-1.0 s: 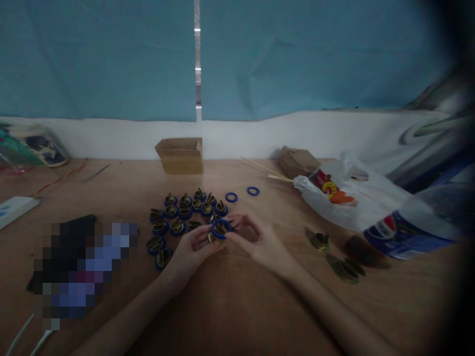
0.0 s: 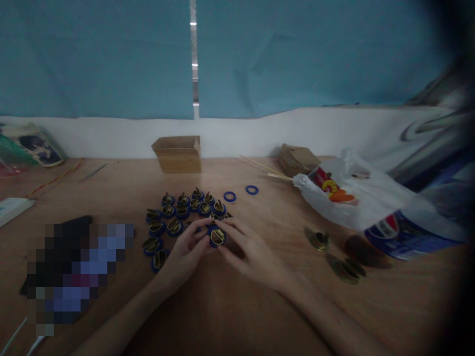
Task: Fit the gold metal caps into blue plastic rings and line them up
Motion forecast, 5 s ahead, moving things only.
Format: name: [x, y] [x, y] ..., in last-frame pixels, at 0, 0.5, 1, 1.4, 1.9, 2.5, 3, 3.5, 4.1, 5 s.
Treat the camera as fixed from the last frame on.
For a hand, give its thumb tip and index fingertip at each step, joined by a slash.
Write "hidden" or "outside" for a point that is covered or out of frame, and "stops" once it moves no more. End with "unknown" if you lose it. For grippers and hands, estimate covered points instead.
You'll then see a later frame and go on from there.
gold metal cap: [217, 237] [214, 240] [215, 245] [216, 248] [216, 246] [217, 239] [213, 236] [222, 253] [209, 256] [209, 252]
blue plastic ring: [216, 236] [214, 238] [216, 242] [216, 247] [216, 247] [216, 240] [214, 243] [216, 263] [208, 265] [209, 261]
gold metal cap: [320, 240] [320, 240] [320, 240] [320, 240] [320, 240] [320, 240] [320, 240] [320, 240] [308, 237] [258, 280]
left hand: [213, 234]/[214, 219] [208, 232]/[213, 224] [211, 235]/[214, 224] [211, 236]/[213, 227] [211, 236]/[214, 230] [217, 245]/[217, 227] [223, 251]/[215, 235] [221, 265]/[226, 253] [212, 260]/[223, 251] [227, 265]/[229, 249]
right hand: [224, 247]/[212, 223] [224, 238]/[211, 230] [222, 249]/[209, 235] [221, 245]/[212, 241] [222, 238]/[214, 236] [222, 244]/[213, 230] [250, 208]/[245, 209] [314, 199]/[306, 199] [308, 231]/[306, 236] [235, 192]/[233, 192]

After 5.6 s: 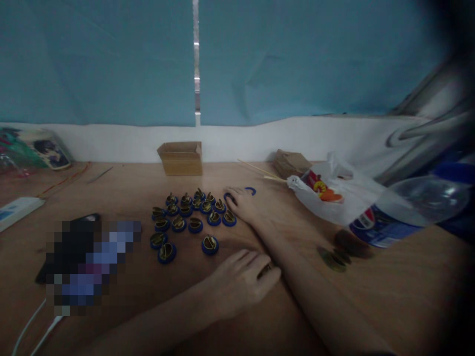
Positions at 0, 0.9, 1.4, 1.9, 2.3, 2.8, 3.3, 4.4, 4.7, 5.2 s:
gold metal cap: [266, 269] [223, 227] [223, 230] [226, 226] [238, 222] [249, 221] [236, 232] [233, 236] stops
blue plastic ring: [229, 197] [234, 218] [229, 220] [233, 221] [238, 218] [247, 213] [236, 221] [233, 226] stops
left hand: [268, 282]/[277, 274] [227, 235]/[229, 218] [224, 237]/[223, 221] [232, 244]/[231, 215] [235, 252]/[238, 212] [237, 259]/[240, 221] [240, 269]/[244, 220] [241, 277]/[245, 227] [241, 278]/[243, 223] [244, 278]/[240, 222]
right hand: [229, 197]/[225, 191] [239, 212]/[229, 208] [228, 227]/[220, 217] [230, 226]/[223, 216] [239, 213]/[231, 221] [254, 212]/[245, 215] [239, 228]/[235, 220] [232, 235]/[229, 222] stops

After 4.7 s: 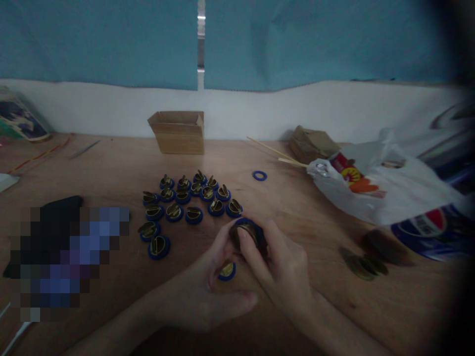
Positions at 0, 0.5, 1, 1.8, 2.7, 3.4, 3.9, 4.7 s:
left hand: [255, 301]/[260, 224] [259, 303]/[254, 221] [259, 308]/[255, 222] [260, 308]/[252, 220] stops

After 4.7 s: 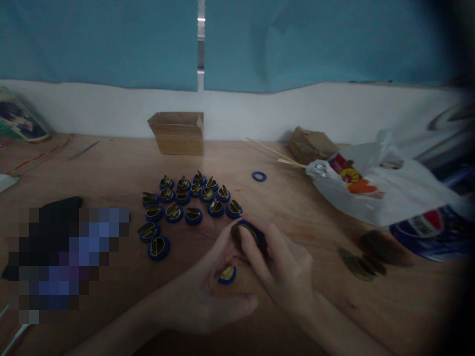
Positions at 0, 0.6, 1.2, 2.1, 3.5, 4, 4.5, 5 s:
left hand: [258, 309]/[250, 222] [259, 311]/[251, 221] [260, 313]/[254, 225] [262, 312]/[263, 237] [264, 317]/[263, 226] [258, 323]/[258, 230] [260, 319]/[259, 227] [261, 326]/[266, 237]

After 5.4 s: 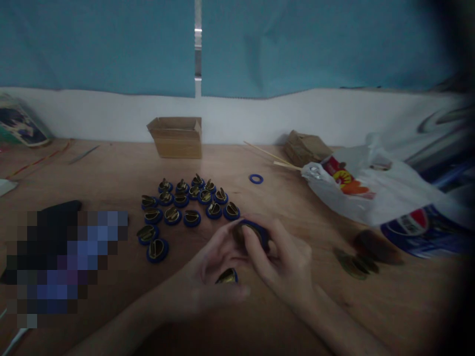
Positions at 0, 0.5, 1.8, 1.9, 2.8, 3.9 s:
gold metal cap: [245, 235] [243, 237] [234, 237] [233, 236] [233, 233] [233, 229]
blue plastic ring: [254, 232] [246, 232] [235, 233] [234, 233] [231, 229] [231, 226]
left hand: [254, 295]/[256, 224] [230, 244]/[238, 227] [225, 249]/[223, 238] [227, 249]/[223, 239] [233, 239]/[223, 238] [234, 233]/[224, 234]
right hand: [248, 232]/[244, 220] [244, 240]/[236, 222] [245, 231]/[245, 231] [245, 232]/[245, 232] [239, 224]/[246, 232] [237, 217]/[246, 229]

